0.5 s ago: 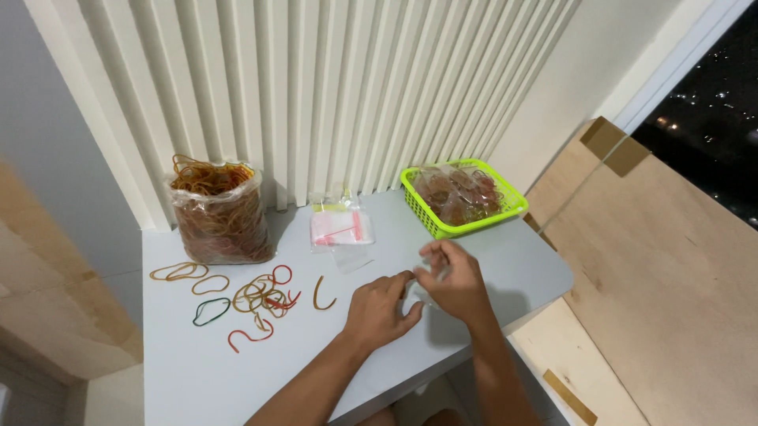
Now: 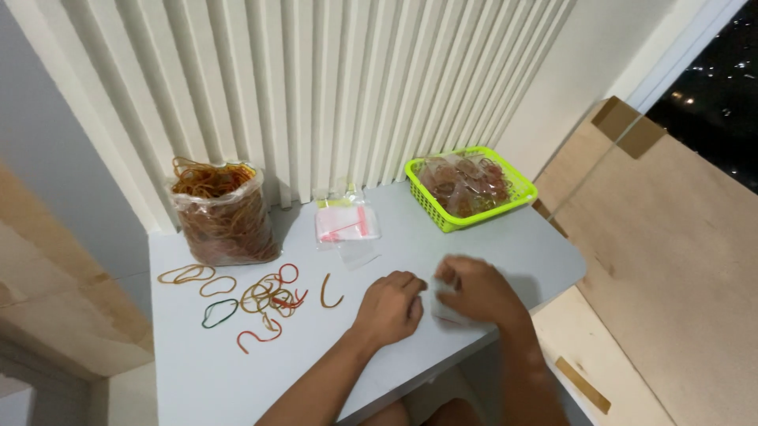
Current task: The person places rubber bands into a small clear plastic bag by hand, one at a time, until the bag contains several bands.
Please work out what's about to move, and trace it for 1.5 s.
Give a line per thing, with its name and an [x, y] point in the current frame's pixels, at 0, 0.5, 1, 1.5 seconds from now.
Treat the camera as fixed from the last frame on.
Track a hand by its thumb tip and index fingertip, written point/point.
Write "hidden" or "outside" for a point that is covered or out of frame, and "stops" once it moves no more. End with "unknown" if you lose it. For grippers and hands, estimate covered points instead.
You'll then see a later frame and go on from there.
small clear plastic bag: [443, 302] [434, 300] [415, 287] [420, 278]
left hand: [416, 302]/[423, 293] [438, 325]/[438, 274] [419, 296]/[418, 262] [412, 307]/[419, 271]
right hand: [438, 297]/[443, 281] [428, 291]/[439, 297] [396, 232]/[397, 221] [230, 213]/[227, 186]

